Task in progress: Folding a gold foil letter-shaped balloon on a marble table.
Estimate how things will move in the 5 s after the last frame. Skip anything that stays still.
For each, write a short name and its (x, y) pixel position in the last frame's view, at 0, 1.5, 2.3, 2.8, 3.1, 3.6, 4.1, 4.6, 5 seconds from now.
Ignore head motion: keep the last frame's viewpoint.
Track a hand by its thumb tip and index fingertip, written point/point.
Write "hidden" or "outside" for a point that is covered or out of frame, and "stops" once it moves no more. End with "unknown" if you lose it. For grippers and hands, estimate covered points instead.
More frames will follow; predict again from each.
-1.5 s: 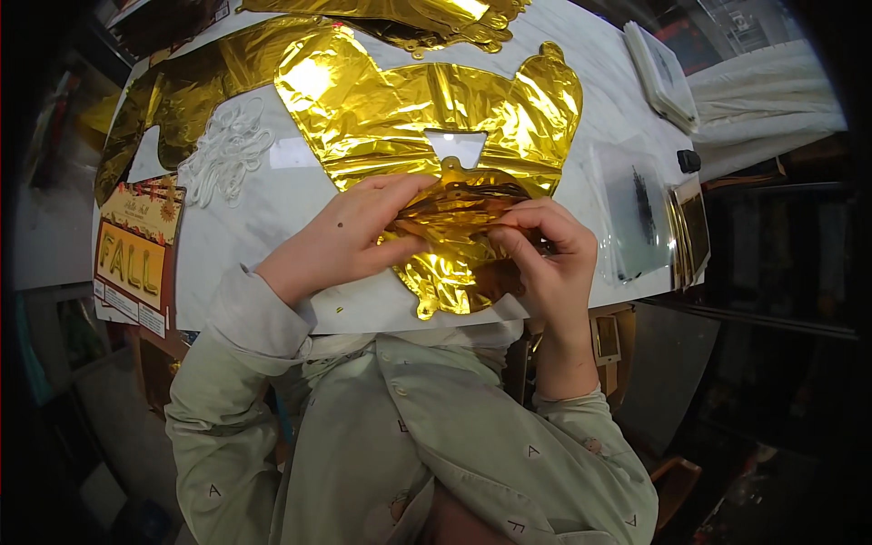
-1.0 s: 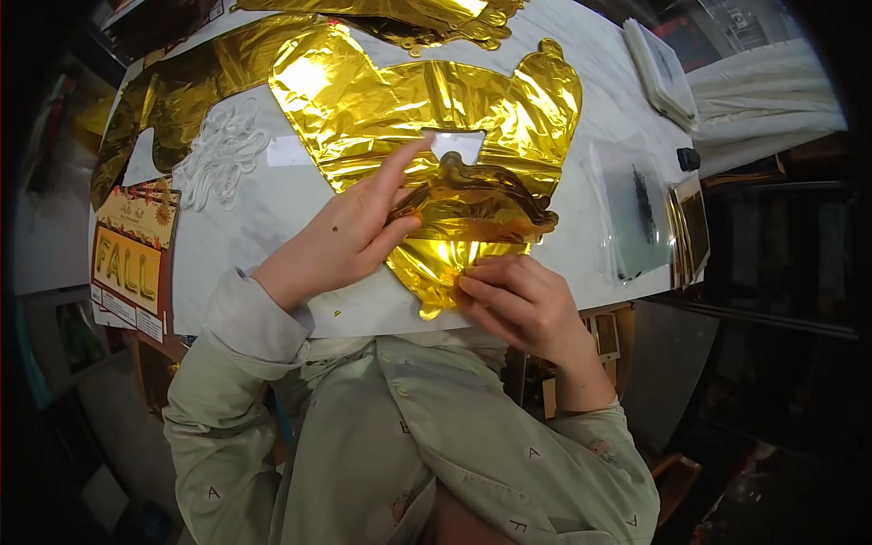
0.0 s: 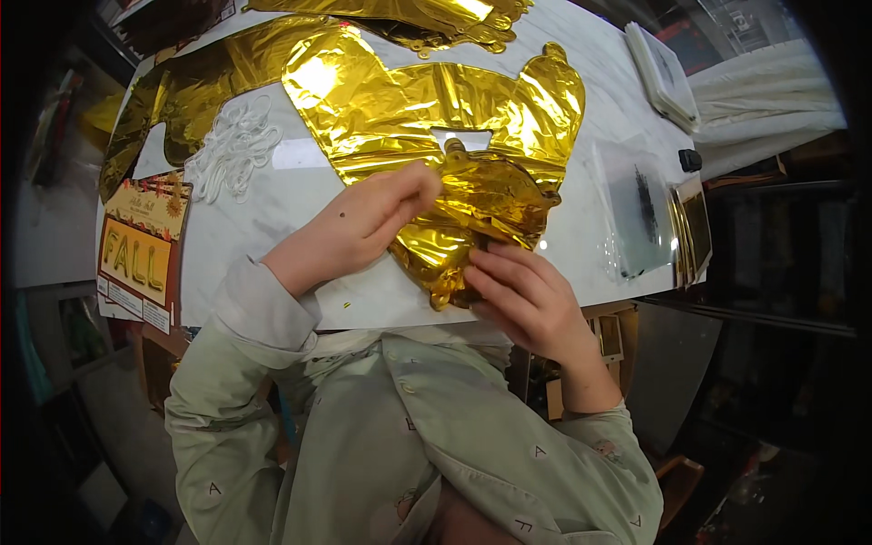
left hand: (413, 206)/(424, 198) (435, 252)/(437, 229) (425, 220)/(428, 207) (427, 241)/(434, 187) (432, 242)/(432, 188) (424, 217)/(435, 184) (420, 205)/(432, 174) (426, 213)/(431, 183) (429, 231)/(434, 181)
right hand: (485, 307)/(475, 277) (486, 232)/(498, 224) (475, 312)/(478, 282) (498, 240)/(500, 243) (492, 251)/(503, 240) (488, 272)/(503, 249) (491, 313)/(501, 266) (507, 294)/(510, 267) (531, 226)/(546, 227)

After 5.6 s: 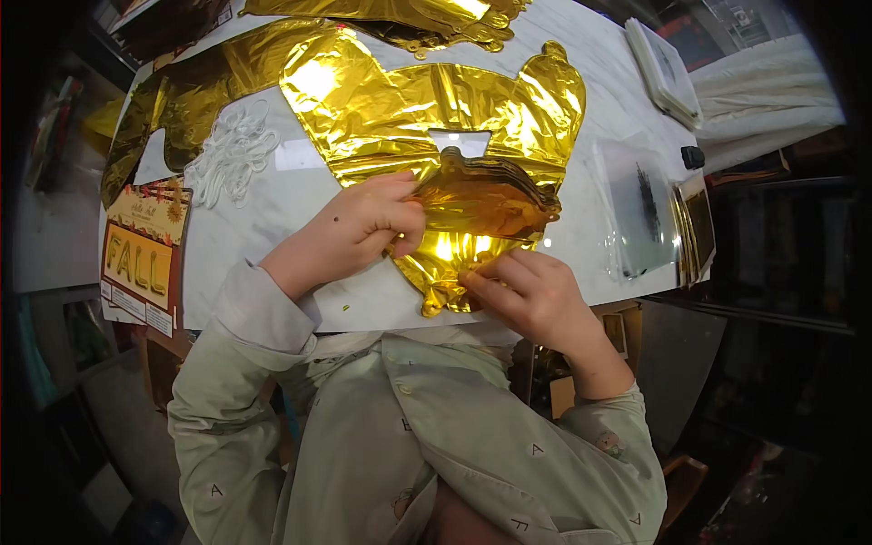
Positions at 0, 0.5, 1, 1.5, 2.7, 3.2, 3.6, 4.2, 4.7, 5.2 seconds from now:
left hand: (401, 227)/(420, 227) (428, 244)/(414, 234) (425, 228)/(420, 220) (428, 238)/(422, 230) (424, 224)/(422, 219) (431, 278)/(423, 223) (417, 247)/(417, 230) (423, 223)/(412, 218) (420, 218)/(417, 209) (424, 219)/(416, 207)
right hand: (482, 293)/(473, 274) (488, 231)/(493, 232) (483, 274)/(486, 236) (467, 290)/(459, 276) (485, 289)/(468, 265) (468, 258)/(481, 260) (492, 291)/(519, 249) (503, 284)/(511, 265) (516, 285)/(513, 270) (505, 266)/(508, 257)

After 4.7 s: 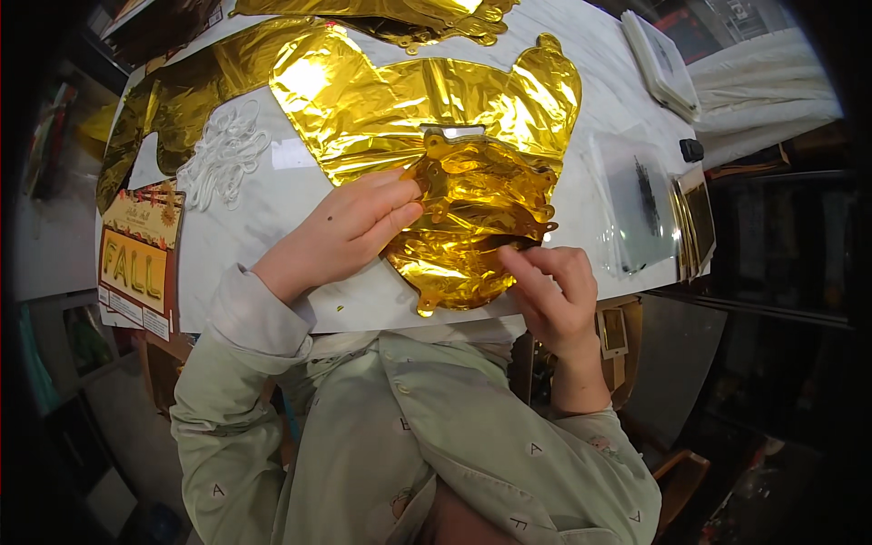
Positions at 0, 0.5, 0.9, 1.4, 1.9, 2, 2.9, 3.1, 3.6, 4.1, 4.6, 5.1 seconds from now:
left hand: (414, 215)/(411, 205) (418, 216)/(410, 204) (419, 245)/(411, 215) (416, 211)/(409, 205) (426, 227)/(407, 210) (434, 256)/(410, 214) (408, 205)/(426, 161) (411, 193)/(447, 143) (416, 236)/(426, 224) (395, 229)/(394, 215) (385, 213)/(375, 221) (397, 241)/(388, 223)
right hand: (513, 282)/(510, 266) (502, 263)/(505, 254) (510, 241)/(509, 222) (483, 306)/(493, 299) (499, 274)/(498, 257) (499, 262)/(500, 247) (476, 330)/(479, 285) (492, 289)/(486, 267) (480, 230)/(491, 229) (485, 265)/(520, 247) (464, 300)/(465, 288) (467, 287)/(483, 269)

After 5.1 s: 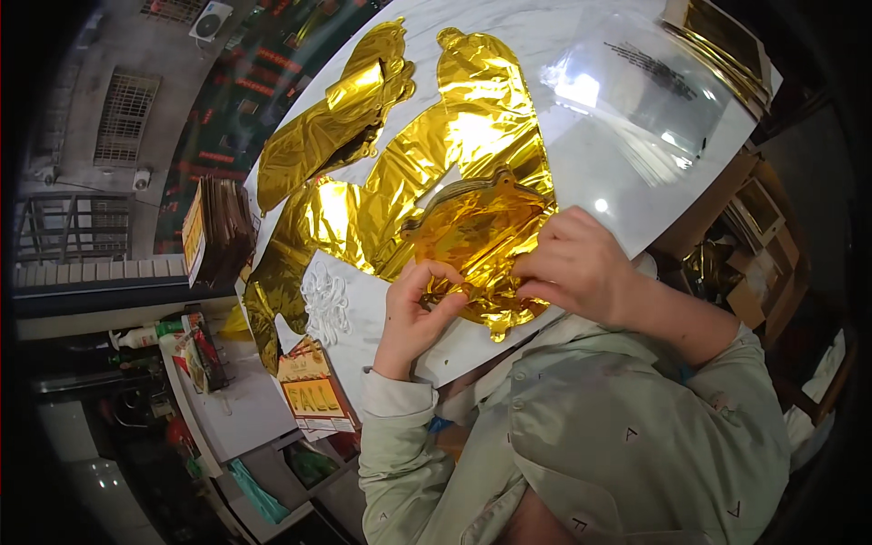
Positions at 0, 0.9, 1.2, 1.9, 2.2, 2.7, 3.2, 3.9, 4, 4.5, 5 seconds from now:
left hand: (463, 292)/(452, 281) (452, 281)/(443, 280) (452, 282)/(444, 285) (442, 274)/(433, 286) (433, 269)/(430, 286) (463, 291)/(447, 273) (427, 266)/(435, 280) (424, 264)/(430, 259) (422, 266)/(428, 260) (473, 315)/(438, 259) (440, 290)/(442, 285)
right hand: (530, 296)/(528, 276) (551, 313)/(538, 304) (541, 298)/(531, 281) (496, 310)/(479, 293) (517, 333)/(502, 322) (508, 289)/(487, 279) (565, 311)/(551, 263) (553, 286)/(539, 273) (547, 305)/(531, 295) (541, 316)/(540, 298) (512, 269)/(519, 256)

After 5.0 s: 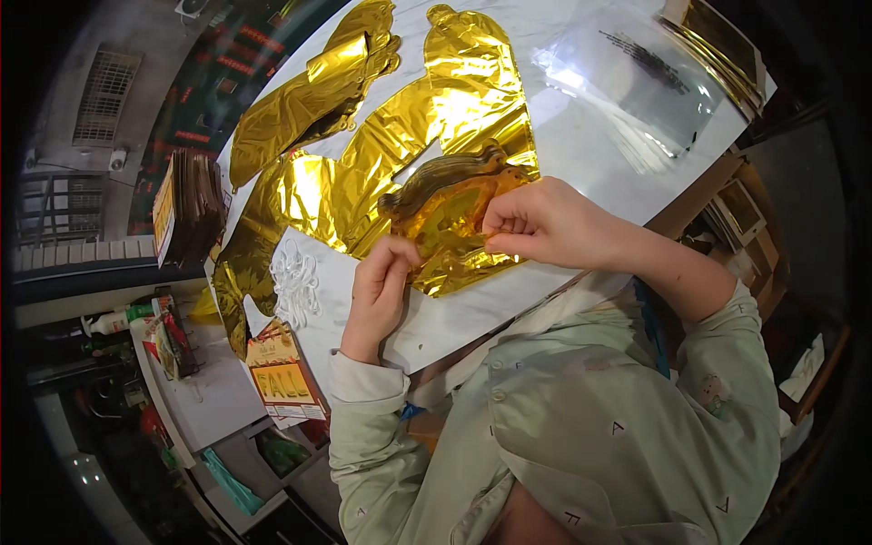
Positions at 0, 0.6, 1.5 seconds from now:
left hand: (415, 270)/(418, 265) (411, 247)/(410, 230) (444, 268)/(433, 258)
right hand: (492, 250)/(500, 237) (520, 310)/(496, 295) (495, 241)/(489, 222)

